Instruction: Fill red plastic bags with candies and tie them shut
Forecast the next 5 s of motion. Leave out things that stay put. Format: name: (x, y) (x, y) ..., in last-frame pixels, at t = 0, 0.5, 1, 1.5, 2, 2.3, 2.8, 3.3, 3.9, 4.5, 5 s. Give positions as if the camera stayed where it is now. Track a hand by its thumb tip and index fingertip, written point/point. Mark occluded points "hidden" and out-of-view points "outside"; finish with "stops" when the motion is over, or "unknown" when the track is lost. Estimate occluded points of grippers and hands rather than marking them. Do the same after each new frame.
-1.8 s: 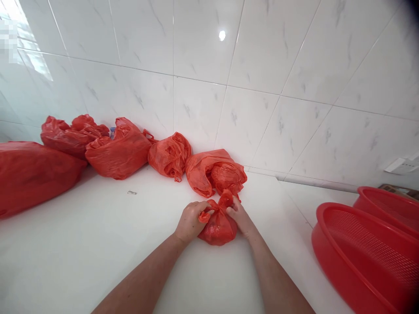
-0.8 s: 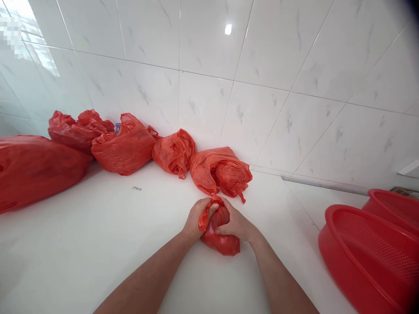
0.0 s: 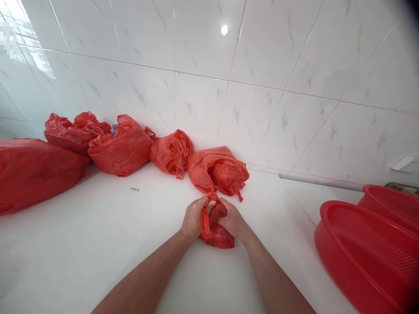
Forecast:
small red plastic bag of candies: (217, 227) (216, 224) (216, 223) (217, 223) (219, 221) (220, 220) (219, 218) (218, 223) stops
right hand: (213, 215)/(210, 207) (215, 211)/(212, 208) (223, 219)/(214, 201) (220, 209)/(216, 211) (225, 210)/(222, 194) (235, 200)/(235, 197) (237, 200)/(236, 197) (213, 227)/(215, 210) (217, 211)/(216, 222) (217, 211)/(217, 216) (218, 213)/(217, 217)

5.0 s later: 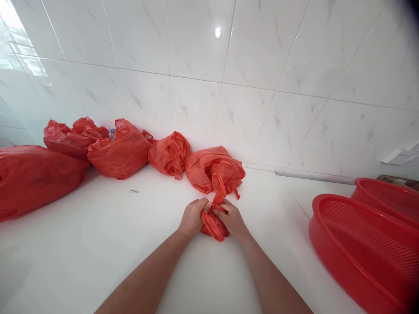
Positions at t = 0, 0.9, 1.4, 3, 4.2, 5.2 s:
small red plastic bag of candies: (215, 221) (196, 209) (110, 197) (98, 200) stops
thin red plastic bag with handles: hidden hidden hidden (219, 188) (219, 207) (231, 211)
left hand: (210, 203)/(208, 212) (194, 196)/(192, 198) (115, 188)/(98, 180) (199, 187)/(197, 176) (214, 180)/(214, 175) (200, 196)/(198, 203)
right hand: (216, 209)/(214, 213) (219, 205)/(214, 202) (222, 204)/(219, 198) (233, 185)/(233, 188) (242, 226)/(231, 217) (264, 203)/(264, 199)

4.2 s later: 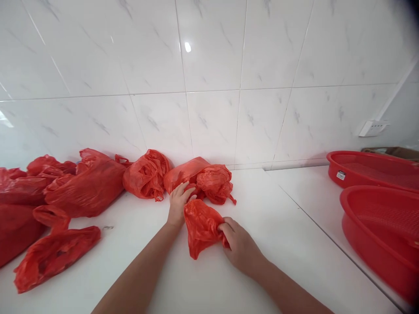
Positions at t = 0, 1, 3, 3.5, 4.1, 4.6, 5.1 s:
thin red plastic bag with handles: (204, 227) (213, 230) (208, 231) (222, 249) (210, 244) (210, 252) (222, 256)
left hand: (195, 195)/(196, 190) (179, 220)/(178, 227) (180, 219)/(185, 224) (191, 237)/(191, 224) (177, 241)/(181, 228) (181, 265)/(196, 246) (199, 278)/(209, 262)
right hand: (232, 243)/(218, 235) (246, 212)/(247, 207) (225, 237)/(224, 244) unknown

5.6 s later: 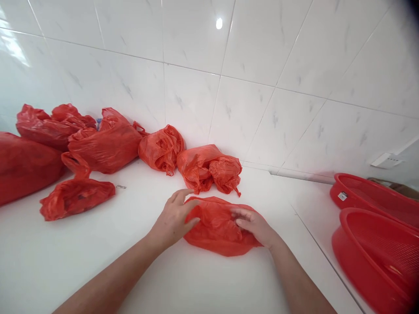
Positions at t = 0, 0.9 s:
left hand: (195, 216)/(201, 205) (187, 202)/(186, 197)

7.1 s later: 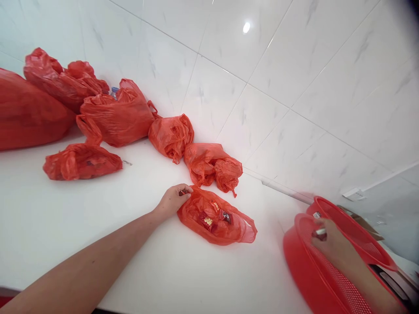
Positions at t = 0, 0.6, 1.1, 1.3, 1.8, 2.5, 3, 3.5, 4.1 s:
thin red plastic bag with handles: (215, 219) (211, 218) (218, 212) (220, 211) (225, 218) (216, 209) (229, 195) (225, 210) (223, 199)
red and white candy packet: (320, 233) (216, 214) (213, 213) (213, 209) (219, 214) hidden hidden hidden hidden
left hand: (191, 195)/(192, 195) (190, 194)/(192, 194) (188, 189)/(189, 188) (187, 187)/(189, 187) (193, 194)/(201, 193) (191, 190)/(187, 194) (216, 145)/(210, 132) (203, 220)/(205, 184) (210, 176)/(211, 175)
right hand: (311, 229)/(309, 213) (233, 216)/(231, 194) (258, 196)/(255, 203) (267, 196)/(263, 200) (265, 213)/(266, 205) (253, 195)/(248, 197) (274, 175)/(269, 182) (275, 188)/(260, 178) (251, 190)/(242, 185)

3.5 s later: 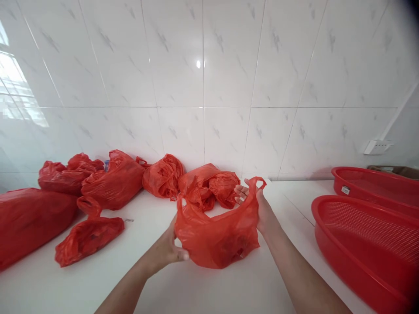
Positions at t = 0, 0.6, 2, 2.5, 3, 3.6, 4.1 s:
thin red plastic bag with handles: (218, 234) (220, 220) (220, 248) stops
left hand: (192, 256)/(194, 214) (199, 203)/(201, 201) (219, 226)/(217, 217) (210, 219)/(215, 221) (211, 217)/(218, 220) (213, 219)/(220, 217) (213, 219)/(222, 218)
right hand: (259, 189)/(246, 184) (244, 199)/(236, 197) (220, 219)/(221, 226) (220, 224)/(214, 222) (219, 232)/(217, 218) (221, 229)/(220, 227) (228, 225)/(225, 224)

